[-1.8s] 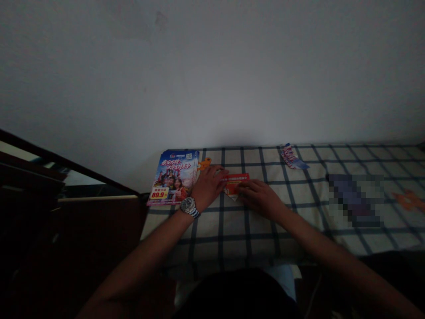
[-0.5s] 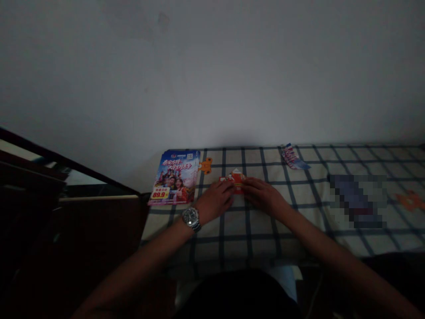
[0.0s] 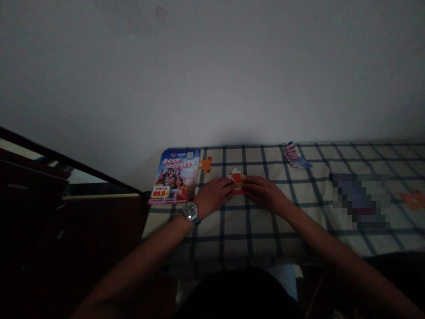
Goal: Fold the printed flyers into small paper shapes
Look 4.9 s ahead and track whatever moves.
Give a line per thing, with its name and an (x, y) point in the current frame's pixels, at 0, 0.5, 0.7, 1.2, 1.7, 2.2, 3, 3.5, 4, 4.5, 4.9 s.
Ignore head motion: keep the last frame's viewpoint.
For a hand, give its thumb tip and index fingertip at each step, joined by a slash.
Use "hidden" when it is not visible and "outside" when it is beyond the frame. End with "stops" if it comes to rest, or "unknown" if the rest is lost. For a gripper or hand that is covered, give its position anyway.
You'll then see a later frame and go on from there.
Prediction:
left hand: (233, 195)/(238, 188) (234, 193)/(235, 188) (234, 188)/(235, 186) (234, 181)/(237, 178) (235, 181)/(236, 178) (235, 185)/(238, 182) (236, 191)/(240, 181) (239, 191)/(240, 182) (240, 196)/(241, 185) (239, 194)/(242, 186) (238, 194)/(241, 185)
right hand: (247, 194)/(241, 190) (247, 192)/(242, 190) (247, 189)/(242, 187) (245, 179)/(243, 179) (244, 179)/(242, 178) (244, 180)/(241, 177) (248, 183)/(243, 178) (246, 188)/(240, 182) (247, 189)/(241, 182) stops

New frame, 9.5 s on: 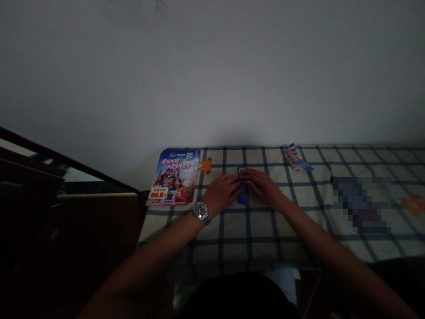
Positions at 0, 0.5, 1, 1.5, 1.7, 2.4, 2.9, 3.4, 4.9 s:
right hand: (248, 184)/(240, 179) (251, 187)/(245, 185) (251, 188)/(245, 186) (249, 185)/(245, 184) (248, 182)/(247, 181) (248, 167)/(248, 169) (250, 168)/(250, 168) (249, 180)/(249, 180) (248, 201)/(246, 185)

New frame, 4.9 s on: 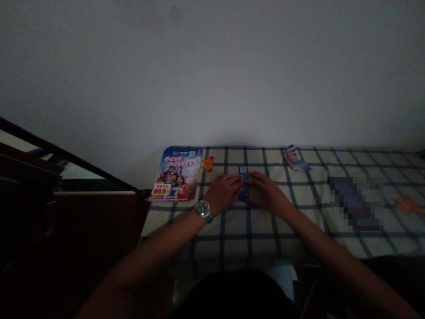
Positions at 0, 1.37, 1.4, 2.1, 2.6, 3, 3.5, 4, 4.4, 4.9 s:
folded printed flyer: (243, 184) (240, 181) (240, 181) (240, 180) (241, 178) (239, 175) (239, 174) (237, 175) (236, 178) (237, 179)
left hand: (242, 190)/(245, 184) (237, 189)/(240, 184) (237, 189)/(240, 184) (237, 186)/(238, 183) (236, 183)/(236, 182) (234, 181)/(236, 179) (233, 179)/(234, 178) (232, 182)/(235, 181) (229, 179)/(230, 180) (231, 179)/(231, 180)
right hand: (248, 200)/(247, 184) (250, 188)/(246, 182) (250, 187)/(246, 181) (250, 182)/(247, 179) (247, 193)/(240, 184) (244, 188)/(235, 180) (243, 185)/(235, 182) (245, 185)/(237, 184) (248, 185)/(241, 185) (247, 186)/(241, 182)

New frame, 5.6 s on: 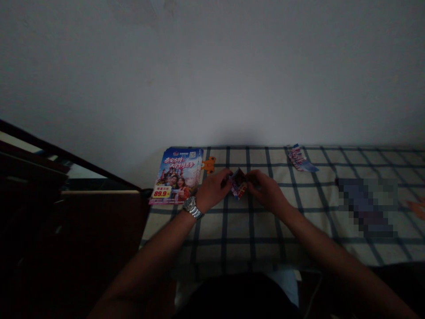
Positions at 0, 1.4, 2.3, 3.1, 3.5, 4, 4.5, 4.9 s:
left hand: (230, 182)/(233, 177) (229, 182)/(239, 175) (231, 175)/(230, 179) (234, 179)/(230, 183) (236, 181)/(233, 185) stops
right hand: (248, 185)/(246, 179) (250, 183)/(245, 179) (244, 187)/(242, 182) (247, 184)/(247, 179) (250, 182)/(245, 180) (247, 183)/(247, 183) (248, 182)/(247, 182) (247, 182)/(248, 188)

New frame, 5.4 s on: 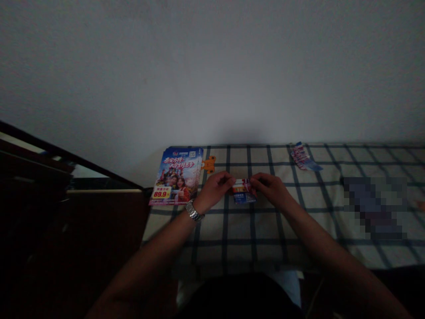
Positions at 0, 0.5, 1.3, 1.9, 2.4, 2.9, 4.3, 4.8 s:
left hand: (237, 180)/(233, 185) (238, 183)/(235, 188) (241, 186)/(237, 190) (238, 183)/(238, 185) (236, 181)/(238, 177) (236, 184)/(240, 178) (240, 190)/(243, 175) (242, 191)/(240, 181)

